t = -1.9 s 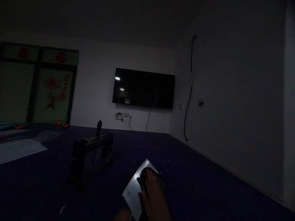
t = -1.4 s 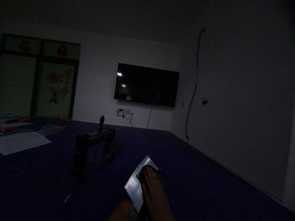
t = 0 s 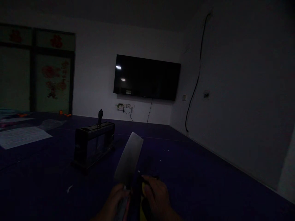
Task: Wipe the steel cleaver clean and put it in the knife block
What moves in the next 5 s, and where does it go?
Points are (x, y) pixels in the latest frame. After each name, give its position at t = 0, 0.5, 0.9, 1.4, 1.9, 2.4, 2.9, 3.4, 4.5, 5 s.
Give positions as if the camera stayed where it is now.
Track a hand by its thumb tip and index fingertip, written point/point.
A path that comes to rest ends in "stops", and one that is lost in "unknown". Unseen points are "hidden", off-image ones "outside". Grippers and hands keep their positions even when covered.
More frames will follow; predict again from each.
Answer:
steel cleaver: (129, 161) (136, 160) (137, 160) (138, 161) (136, 162) (134, 162) (135, 164) (135, 165) (134, 165) (131, 164)
yellow and gray cloth: (146, 196) (149, 195) (152, 193) (148, 193) (148, 192) (147, 193) (150, 188) (147, 193) (146, 182) (143, 177)
left hand: (129, 188)/(129, 195) (133, 185)/(128, 187) (133, 186)/(123, 186) (132, 182)/(124, 188) unknown

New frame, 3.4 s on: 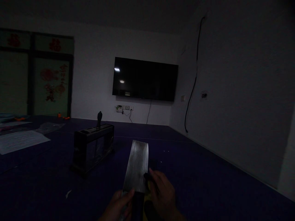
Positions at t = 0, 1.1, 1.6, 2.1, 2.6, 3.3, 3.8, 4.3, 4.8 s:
yellow and gray cloth: (149, 195) (147, 184) (144, 179) (145, 178) (144, 181) (143, 180) (146, 179) (143, 181) (146, 178)
left hand: (131, 189)/(129, 207) (132, 187)/(127, 208) (132, 187)/(127, 208) (132, 186)/(126, 209) (132, 194)/(126, 208) (134, 198)/(129, 209) (133, 192)/(126, 205) (133, 196)/(130, 208) (134, 196)/(130, 203)
right hand: (153, 183)/(149, 171) (143, 183)/(142, 180) (141, 194)/(131, 184) (143, 195)/(131, 187) (141, 200)/(131, 190) (137, 200)/(128, 187) (148, 194)/(133, 181) (139, 200)/(129, 190) (146, 193)/(134, 182)

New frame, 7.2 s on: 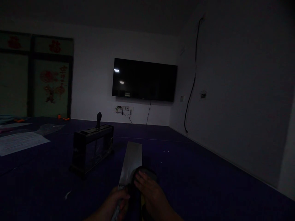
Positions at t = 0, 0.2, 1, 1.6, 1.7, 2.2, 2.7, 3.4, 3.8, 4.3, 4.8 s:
steel cleaver: (131, 166) (134, 167) (135, 168) (135, 167) (136, 168) (139, 173) (138, 171) (142, 178) (141, 177) (141, 177) (140, 173)
yellow and gray cloth: (144, 181) (145, 179) (147, 177) (146, 178) (147, 176) (151, 175) (149, 177) (156, 175) (155, 175) stops
left hand: (129, 192)/(122, 203) (129, 197)/(125, 202) (130, 198)/(125, 203) (130, 195)/(125, 202) (130, 198)/(125, 204) (127, 207)/(127, 204) (127, 204)/(127, 202) (126, 212)/(128, 203) (125, 212)/(127, 203) (127, 212)/(128, 204) (128, 207)/(128, 202)
right hand: (146, 192)/(132, 183) (148, 187)/(136, 178) (152, 185)/(138, 173) (151, 185)/(138, 174) (152, 184)/(140, 171) (155, 178)/(148, 163) (154, 180)/(143, 169) (158, 173)/(155, 159) (158, 175)/(153, 161) (159, 175)/(154, 161) (158, 179)/(151, 164)

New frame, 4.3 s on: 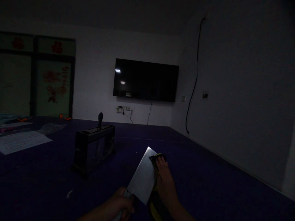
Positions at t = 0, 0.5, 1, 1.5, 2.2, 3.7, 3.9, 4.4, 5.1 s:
yellow and gray cloth: (158, 174) (156, 175) (147, 179) (145, 180) (159, 173) (152, 174) (153, 172) (160, 171) (152, 172)
left hand: (130, 210)/(131, 202) (131, 205)/(131, 200) (132, 205)/(131, 199) (135, 205)/(131, 202) (138, 210)/(132, 204) (134, 207)/(132, 201) (135, 207)/(131, 203) (138, 216)/(128, 213) (136, 208)/(131, 203)
right hand: (161, 175)/(156, 160) (160, 178)/(153, 163) (145, 200)/(135, 190) (144, 199)/(135, 187) (160, 176)/(151, 165) (151, 185)/(140, 173) (147, 183)/(142, 168) (152, 172)/(156, 157) (145, 187)/(140, 171)

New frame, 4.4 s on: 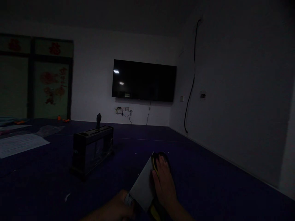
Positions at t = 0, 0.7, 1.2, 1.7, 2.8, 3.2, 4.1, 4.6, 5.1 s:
steel cleaver: (146, 182) (145, 177) (146, 175) (147, 177) (148, 187) (148, 187) (147, 182) (146, 178) (145, 175)
yellow and gray cloth: (160, 172) (152, 172) (147, 179) (149, 177) (161, 174) (162, 174) (158, 174) (155, 173) (149, 177)
left hand: (138, 219)/(129, 215) (136, 210)/(131, 205) (137, 208)/(133, 207) (138, 209)/(133, 209) outside/(132, 217) outside/(131, 220) (137, 218)/(133, 210) (134, 212)/(132, 203) (133, 209)/(132, 204)
right hand: (152, 173)/(155, 158) (145, 188)/(140, 173) (139, 202)/(132, 193) (142, 196)/(133, 182) (153, 174)/(155, 160) (155, 173)/(156, 160) (150, 178)/(149, 164) (145, 185)/(142, 169) (139, 202)/(133, 184)

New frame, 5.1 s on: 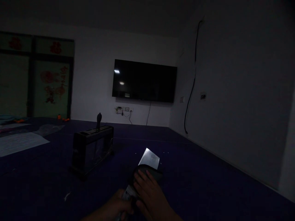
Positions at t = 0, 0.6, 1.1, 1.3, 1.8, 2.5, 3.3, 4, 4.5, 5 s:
steel cleaver: (143, 176) (142, 174) (140, 170) (138, 168) (133, 167) (131, 166) (134, 166) (134, 167) (136, 167) (138, 167)
yellow and gray cloth: (147, 179) (144, 180) (144, 180) (143, 180) (143, 181) (146, 184) (144, 186) (146, 183) (144, 185) (144, 185)
left hand: (131, 210)/(130, 205) (133, 207)/(133, 202) (134, 204)/(129, 207) (134, 199)/(127, 207) (130, 184)/(125, 203) (127, 193)/(123, 203) (132, 195)/(125, 206) (130, 198)/(126, 205) (134, 196)/(128, 202) (135, 189)/(132, 201)
right hand: (136, 203)/(131, 185) (133, 210)/(127, 191) (135, 199)/(127, 190) (136, 197)/(127, 190) (135, 198)/(129, 191) (146, 191)/(135, 183) (142, 200)/(132, 192) (150, 191)/(138, 182) (141, 199)/(131, 191) (138, 202)/(130, 192)

